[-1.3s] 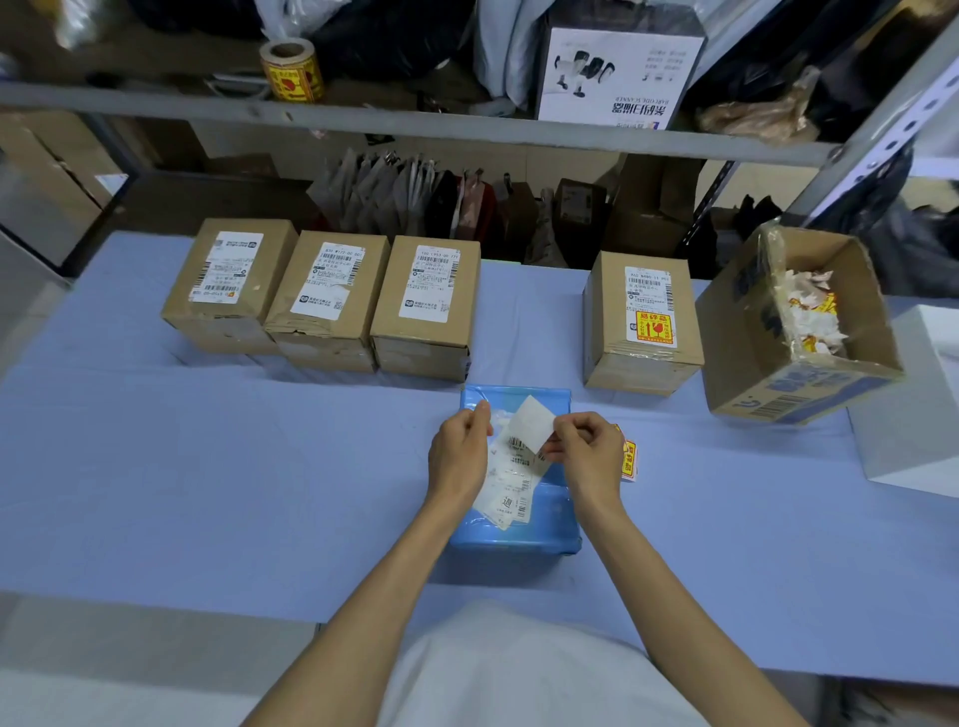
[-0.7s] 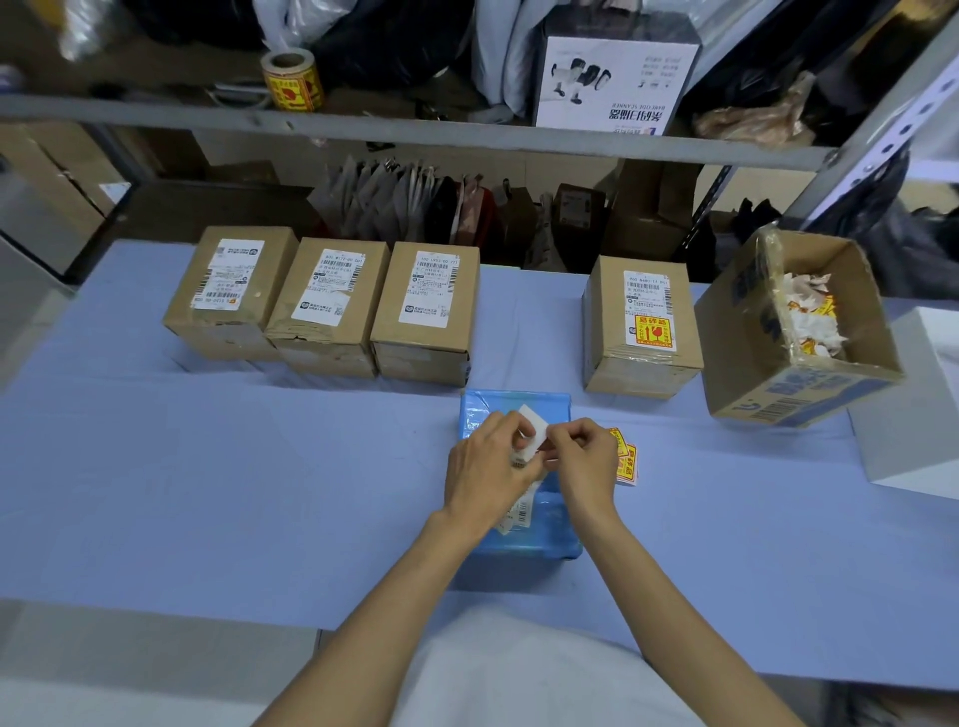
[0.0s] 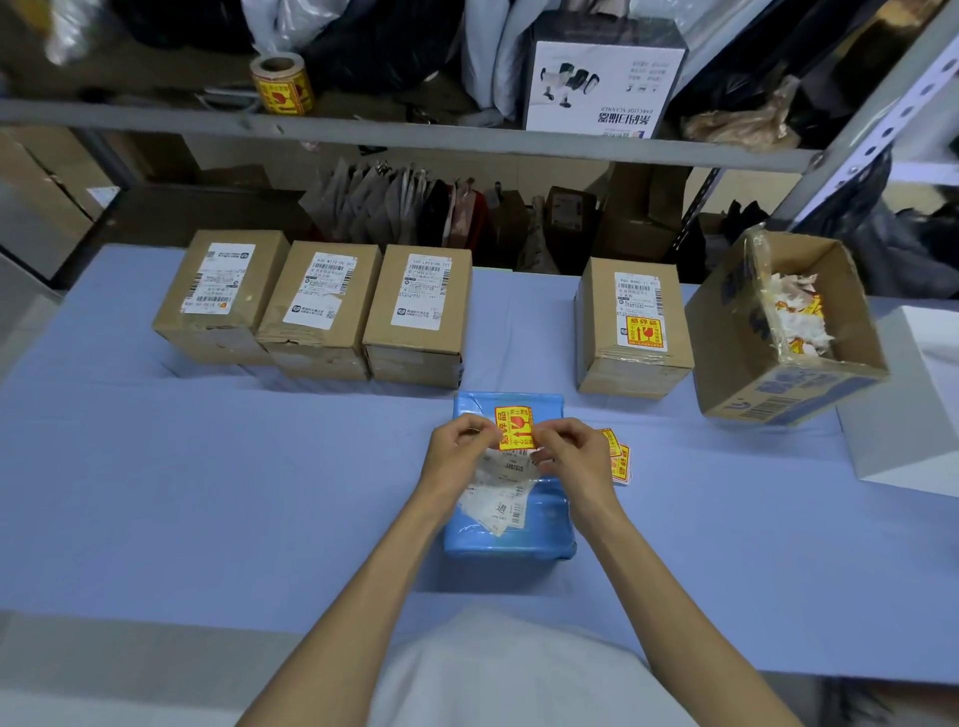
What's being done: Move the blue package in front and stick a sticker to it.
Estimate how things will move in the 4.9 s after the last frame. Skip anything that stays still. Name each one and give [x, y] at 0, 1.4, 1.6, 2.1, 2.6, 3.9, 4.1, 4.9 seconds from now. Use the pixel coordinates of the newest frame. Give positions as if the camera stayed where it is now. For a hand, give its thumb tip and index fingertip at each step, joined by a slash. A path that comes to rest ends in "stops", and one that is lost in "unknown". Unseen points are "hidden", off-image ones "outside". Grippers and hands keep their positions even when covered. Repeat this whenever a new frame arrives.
yellow fragile sticker: [514, 427] [536, 469] [542, 475] [536, 488] [538, 496] stops
left hand: [497, 433]/[500, 435] [517, 461]/[514, 464] [521, 472]/[521, 473] [517, 484]/[510, 482] [523, 487]/[504, 479] [534, 509]/[520, 478] [525, 501]/[513, 475] [520, 409]/[526, 408]
right hand: [537, 431]/[534, 434] [554, 466]/[555, 461] [555, 469]/[557, 468] [554, 486]/[578, 456] [557, 489]/[579, 470] [524, 514]/[534, 474] [549, 496]/[550, 486] [520, 403]/[522, 404]

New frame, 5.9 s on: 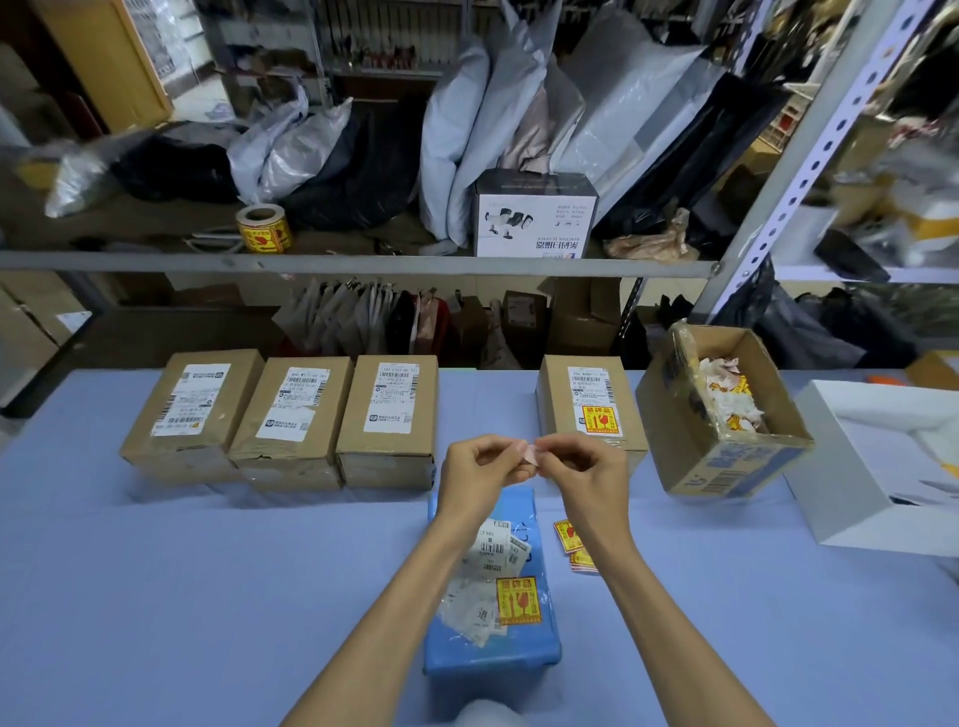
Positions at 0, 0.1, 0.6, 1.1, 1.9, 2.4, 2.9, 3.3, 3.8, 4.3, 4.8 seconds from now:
blue package: [491, 582] [491, 582] [491, 582] [491, 582] [495, 576] [497, 573] [487, 571] [502, 527] [495, 419] [491, 411] [486, 413]
yellow fragile sticker: [517, 600] [517, 600] [517, 600] [517, 600] [517, 600] [514, 602] [515, 600] [531, 554] [521, 438] [513, 427] [503, 427]
left hand: [526, 447]/[529, 448] [529, 445]/[532, 447] [549, 458]/[542, 454] [593, 438]/[598, 396] [693, 389]/[698, 386] [467, 560]/[428, 516] [479, 632]/[446, 554] [486, 573]/[456, 512] [474, 447]/[448, 405] [466, 433]/[445, 393] [434, 417]/[433, 386]
right hand: [538, 452]/[534, 443] [537, 448]/[532, 443] [546, 459]/[547, 449] [601, 427]/[606, 416] [747, 402]/[739, 388] [529, 549]/[548, 522] [511, 594]/[538, 551] [526, 567]/[548, 527] [525, 449]/[540, 419] [524, 438]/[517, 417] [502, 432]/[504, 404]

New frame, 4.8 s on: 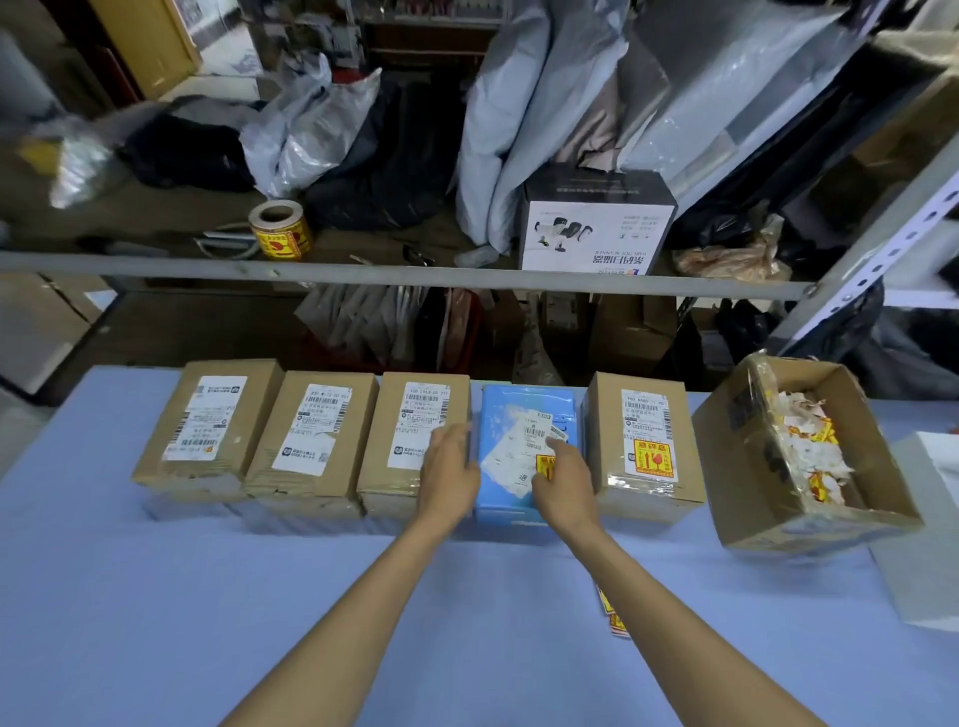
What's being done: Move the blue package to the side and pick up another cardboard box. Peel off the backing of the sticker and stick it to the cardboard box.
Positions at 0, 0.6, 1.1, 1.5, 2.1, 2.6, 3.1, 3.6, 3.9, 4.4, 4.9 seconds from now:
cardboard box with shipping label: [414, 444] [419, 453] [420, 594] [522, 640] [527, 645] [528, 643] [527, 645] [531, 665] stops
yellow fragile sticker: [605, 600] [605, 600] [605, 600] [605, 600] [605, 600] [616, 590] [629, 576] [535, 586] [540, 588] [555, 604] [573, 612]
left hand: [468, 460]/[468, 421] [417, 479]/[354, 425] [407, 614]/[362, 573] [509, 666]/[468, 585] [500, 651]/[465, 575] [496, 646]/[460, 584] [497, 648]/[468, 589] [541, 587]/[533, 551] [519, 582]/[521, 584] [527, 597]/[529, 602] [541, 624]/[552, 638]
right hand: [544, 478]/[547, 442] [430, 479]/[451, 445] [434, 608]/[469, 575] [546, 675]/[568, 612] [558, 670]/[564, 618] [622, 587]/[640, 575] [626, 580]/[634, 593] [533, 599]/[523, 592] [544, 584]/[548, 575] [562, 586]/[562, 574] [581, 588]/[578, 573]

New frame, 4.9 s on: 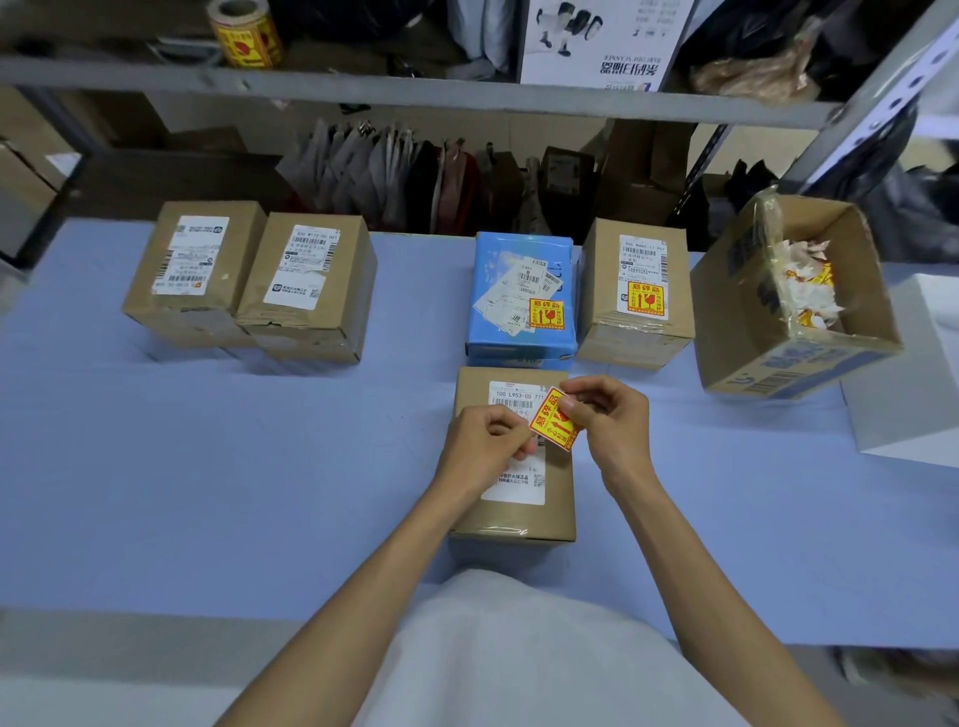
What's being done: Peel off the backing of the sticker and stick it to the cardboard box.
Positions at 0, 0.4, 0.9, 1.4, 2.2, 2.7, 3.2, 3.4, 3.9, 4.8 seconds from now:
yellow fragile sticker: [556, 418] [556, 420] [555, 422] [523, 407] [518, 405] [518, 404] [519, 408] [524, 410] [521, 407] [530, 381]
left hand: [525, 425]/[534, 434] [527, 421]/[535, 428] [528, 419]/[537, 424] [516, 401]/[524, 407] [517, 406]/[523, 409] [528, 395]/[523, 416] [525, 399]/[516, 417] [516, 390]/[516, 405] [511, 399]/[521, 407] [487, 395]/[500, 401]
right hand: [565, 400]/[563, 387] [561, 403]/[560, 389] [559, 402]/[563, 389] [539, 407]/[526, 406] [528, 410]/[525, 407] [533, 405]/[521, 413] [531, 407]/[523, 411] [537, 404]/[528, 411] [539, 403]/[529, 410] [561, 378]/[550, 379]

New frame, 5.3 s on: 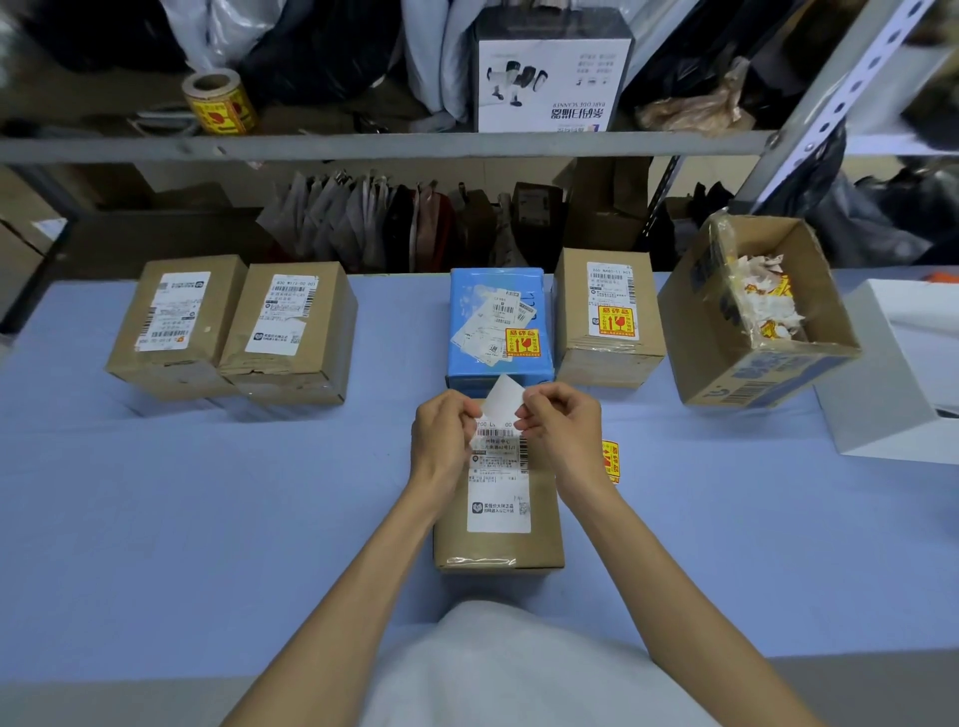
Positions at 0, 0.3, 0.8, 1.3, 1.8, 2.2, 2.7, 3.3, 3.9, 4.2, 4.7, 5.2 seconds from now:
yellow fragile sticker: [503, 402] [509, 403] [507, 400] [518, 422] [515, 409] [507, 421] [523, 473] [516, 488] [504, 501] [505, 501] [507, 500] [500, 505]
left hand: [461, 412]/[476, 420] [514, 402]/[501, 406] [526, 425]/[510, 413] [522, 421]/[511, 413] [500, 406]/[493, 405] [490, 412]/[483, 414] [511, 467]/[478, 442] [502, 484]/[471, 465] [485, 496]/[460, 481] [486, 496]/[461, 481] [487, 493]/[458, 467] [495, 505]/[496, 477]
right hand: [530, 395]/[521, 399] [526, 400]/[519, 404] [525, 410]/[518, 415] [527, 416]/[519, 422] [538, 409]/[535, 409] [529, 417]/[529, 420] [545, 472]/[544, 471] [540, 487]/[554, 471] [527, 505]/[533, 490] [524, 506]/[532, 492] [523, 503]/[546, 505] [494, 503]/[495, 480]

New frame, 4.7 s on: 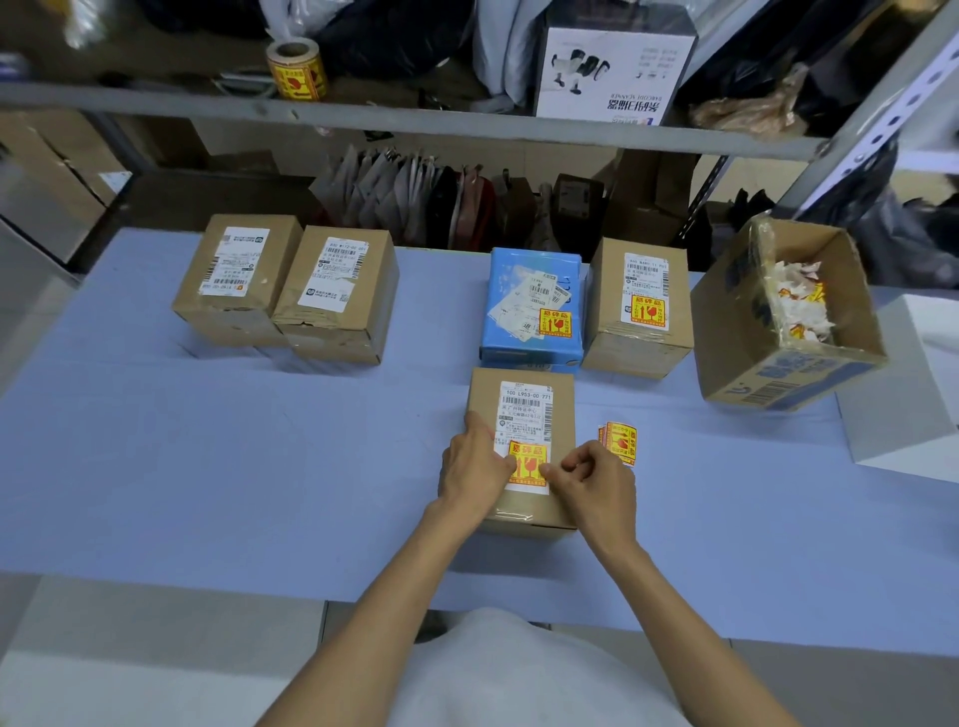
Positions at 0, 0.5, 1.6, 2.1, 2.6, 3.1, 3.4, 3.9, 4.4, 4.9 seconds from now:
white sticker backing paper: hidden hidden [514, 392] [538, 378] [560, 366] [597, 343] [676, 336] hidden hidden hidden
left hand: [511, 454]/[486, 428] [518, 465]/[522, 440] [519, 390]/[503, 370] [544, 378]/[534, 363] [565, 364]/[550, 348] [598, 347]/[581, 327] [672, 347]/[669, 323] [772, 298]/[775, 296] [747, 294]/[749, 288] [533, 383]/[523, 363]
right hand: [544, 467]/[565, 471] [517, 464]/[520, 443] [518, 397]/[519, 380] [538, 382]/[537, 373] [571, 358]/[567, 359] [601, 345]/[596, 343] [670, 344]/[678, 340] [837, 313]/[842, 295] [838, 298]/[820, 286] [592, 406]/[599, 393]

